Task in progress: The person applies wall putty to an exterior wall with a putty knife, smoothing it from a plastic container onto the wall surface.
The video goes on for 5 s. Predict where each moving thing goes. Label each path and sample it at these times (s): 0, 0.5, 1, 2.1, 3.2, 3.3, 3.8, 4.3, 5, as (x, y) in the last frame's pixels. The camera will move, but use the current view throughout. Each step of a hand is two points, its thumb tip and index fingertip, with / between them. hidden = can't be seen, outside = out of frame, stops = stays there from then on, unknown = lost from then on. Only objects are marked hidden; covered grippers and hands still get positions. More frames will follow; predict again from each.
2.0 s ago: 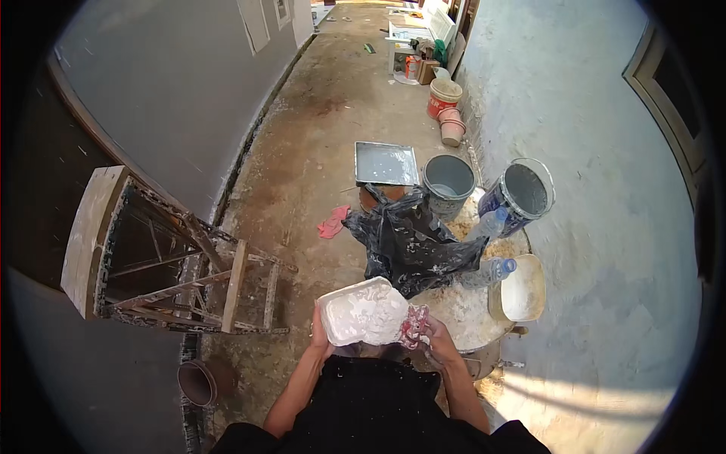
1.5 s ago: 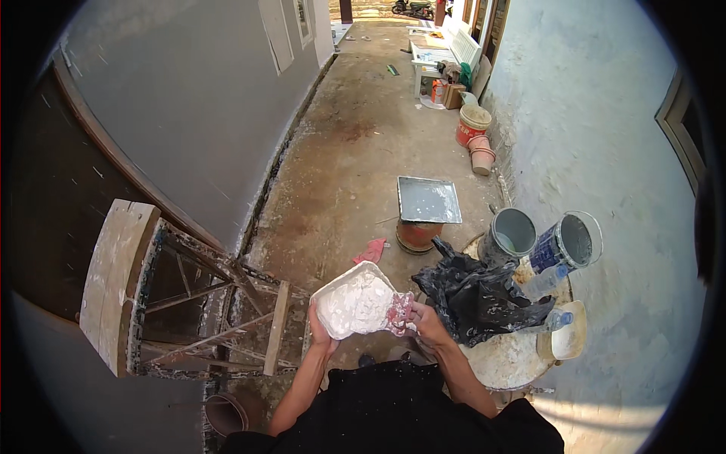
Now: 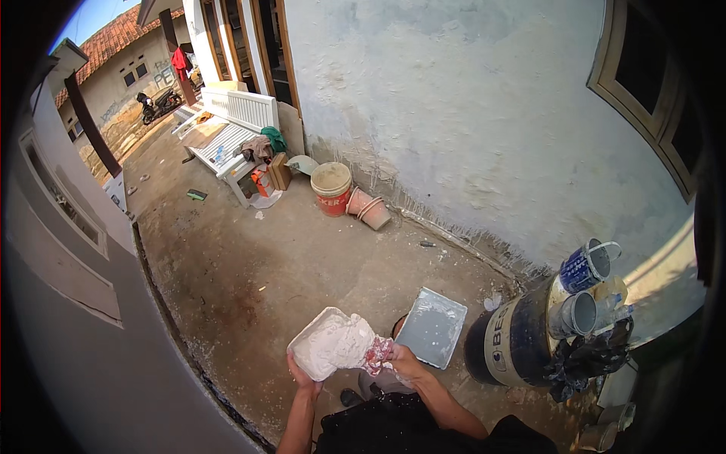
white rectangular plastic putty container: (321, 344) (329, 247) (343, 174) (361, 123) (360, 127) (358, 127) (352, 128) (352, 127) (377, 132)
wide putty knife with red handle: (369, 352) (361, 255) (392, 174) (425, 135) (439, 137) (436, 126) (425, 163) (434, 127) (404, 118)
left hand: (290, 351)/(312, 336) (302, 243)/(323, 242) (321, 166)/(338, 169) (347, 110)/(356, 117) (347, 115)/(356, 122) (344, 114)/(353, 121) (338, 116)/(347, 122) (339, 115)/(348, 120) (362, 123)/(373, 129)
right hand: (375, 362)/(369, 348) (363, 264)/(362, 256) (392, 180)/(395, 176) (422, 134)/(423, 136) (437, 137)/(439, 136) (432, 124)/(434, 124) (422, 162)/(428, 163) (430, 125)/(432, 125) (404, 120)/(406, 119)

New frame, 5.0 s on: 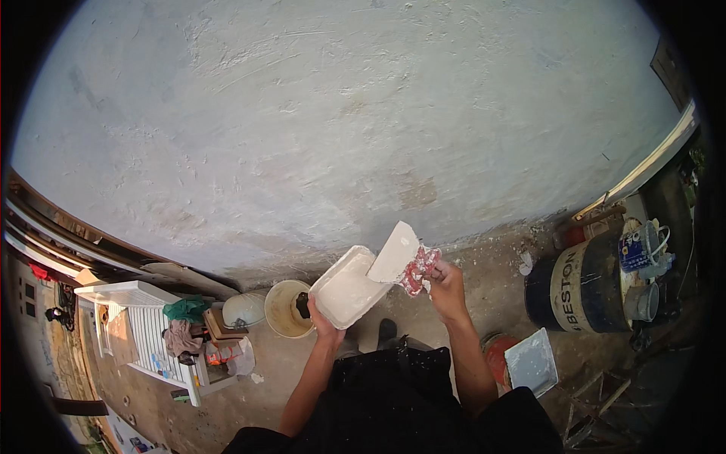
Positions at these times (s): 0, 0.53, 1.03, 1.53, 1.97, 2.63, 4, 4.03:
white rectangular plastic putty container: (348, 287) (365, 279) (367, 281) (370, 282) (385, 288) (387, 283) (363, 277) (363, 277)
wide putty knife with red handle: (408, 263) (395, 295) (391, 293) (390, 292) (393, 291) (399, 287) (406, 280) (406, 280)
left hand: (310, 294)/(333, 280) (325, 290)/(346, 275) (325, 290)/(348, 276) (326, 294)/(344, 280) (343, 294)/(360, 283) (345, 289)/(359, 279) (325, 284)/(348, 270) (324, 284)/(347, 270)
right hand: (416, 272)/(413, 262) (401, 301)/(402, 298) (395, 299)/(394, 291) (396, 300)/(393, 292) (396, 296)/(394, 287) (403, 296)/(400, 284) (413, 296)/(413, 281) (412, 297)/(413, 281)

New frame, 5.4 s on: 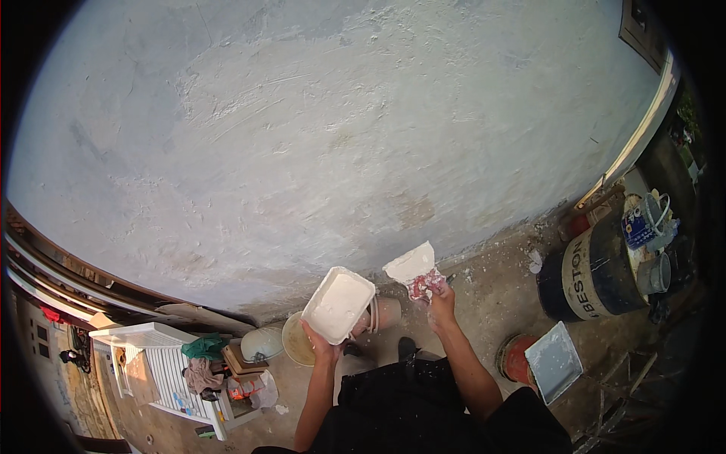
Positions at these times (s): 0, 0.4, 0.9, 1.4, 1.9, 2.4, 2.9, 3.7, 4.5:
white rectangular plastic putty container: (338, 304) (323, 317) (312, 319) (312, 321) (307, 320) (309, 320) (308, 323) (306, 324) (300, 329)
wide putty knife with red handle: (419, 276) (397, 227) (391, 193) (400, 236) (388, 214) (384, 188) (390, 239) (341, 214) (422, 225)
left hand: (300, 321)/(322, 303) (288, 335)/(304, 316) (279, 339)/(294, 321) (277, 340)/(294, 321) (275, 340)/(291, 321) (276, 340)/(292, 320) (274, 343)/(289, 325) (274, 345)/(287, 326) (268, 348)/(281, 331)
right hand: (427, 289)/(426, 274) (394, 232)/(399, 225) (397, 196)/(397, 186) (400, 241)/(403, 235) (388, 216)/(391, 209) (391, 198)/(389, 187) (390, 245)/(392, 240) (344, 230)/(347, 215) (423, 232)/(426, 224)

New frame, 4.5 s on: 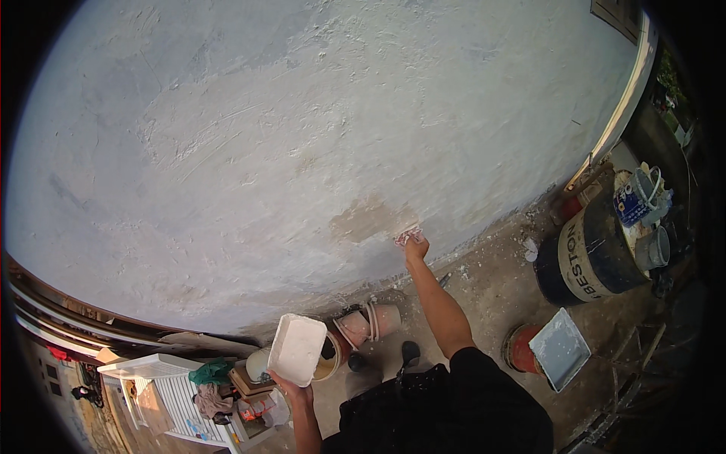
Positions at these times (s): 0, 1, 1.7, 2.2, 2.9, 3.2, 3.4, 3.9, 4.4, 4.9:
white rectangular plastic putty container: (296, 350) (303, 345) (311, 334) (323, 310) (334, 311) (330, 307) (333, 309) (335, 304) (340, 305) (345, 308)
wide putty knife with red handle: (406, 232) (426, 250) (366, 196) (361, 307) (351, 326) (356, 322) (357, 319) (359, 315) (353, 315) (348, 314)
left hand: (267, 371)/(278, 353) (274, 366)/(286, 347) (278, 354)/(291, 336) (284, 325)/(307, 309) (295, 325)/(311, 312) (293, 319)/(312, 309) (295, 316)/(314, 309) (297, 314)/(315, 306) (301, 314)/(317, 306) (307, 317)/(325, 308)
right hand: (408, 238)/(410, 230) (427, 252)/(426, 246) (365, 211)/(364, 200) (374, 315)/(368, 302) (354, 333)/(359, 329) (362, 329)/(360, 322) (363, 327)/(360, 319) (367, 323)/(362, 316) (358, 320)/(355, 313) (352, 324)/(347, 312)

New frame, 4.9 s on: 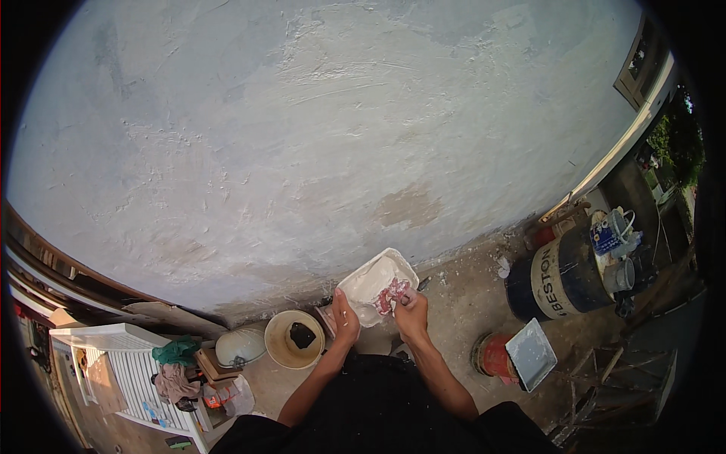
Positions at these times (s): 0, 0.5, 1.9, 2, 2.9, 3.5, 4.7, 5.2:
white rectangular plastic putty container: (377, 286) (379, 287) (320, 300) (321, 299) (315, 299) (324, 297) (322, 293) (316, 296)
wide putty knife with red handle: (388, 289) (393, 286) (427, 152) (434, 142) (413, 161) (429, 213) (429, 231) (401, 169)
left hand: (336, 291)/(353, 285) (339, 291)/(353, 286) (280, 314)/(295, 301) (281, 312)/(297, 299) (275, 312)/(291, 299) (283, 309)/(299, 295) (282, 304)/(299, 290) (276, 309)/(292, 296)
right hand: (391, 300)/(387, 287) (397, 295)/(395, 283) (435, 150)/(433, 147) (444, 143)/(440, 140) (416, 164)/(416, 156) (436, 216)/(433, 208) (430, 238)/(432, 229) (402, 170)/(403, 161)

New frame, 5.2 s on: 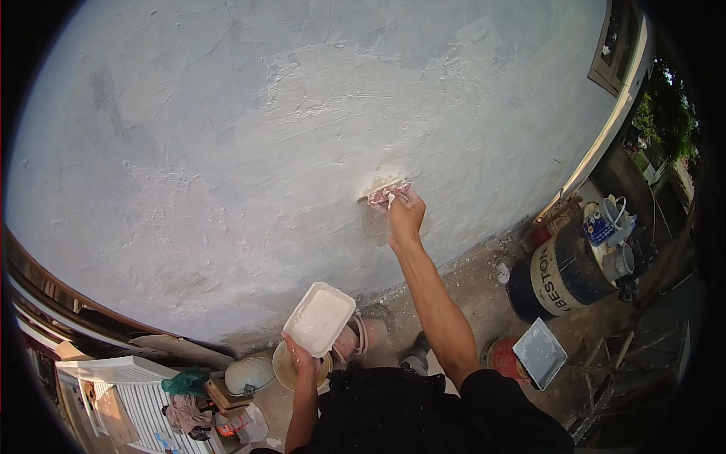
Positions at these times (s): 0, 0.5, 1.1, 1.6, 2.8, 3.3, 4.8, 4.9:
white rectangular plastic putty container: (319, 319) (341, 304) (359, 303) (363, 306) (365, 310) (323, 324) (273, 350) (271, 351)
wide putty knife with red handle: (388, 191) (394, 269) (387, 313) (380, 309) (374, 308) (384, 296) (361, 274) (357, 272)
left hand: (281, 334)/(296, 321) (303, 314)/(323, 301) (319, 316)/(337, 306) (324, 316)/(340, 307) (329, 318)/(341, 311) (288, 337)/(303, 326) (242, 367)/(255, 352) (241, 368)/(254, 352)
right hand: (389, 192)/(389, 183) (414, 281)/(404, 264) (393, 318)/(391, 310) (386, 312)/(383, 303) (381, 315)/(376, 303) (394, 308)/(392, 295) (359, 282)/(360, 276) (356, 279)/(356, 273)

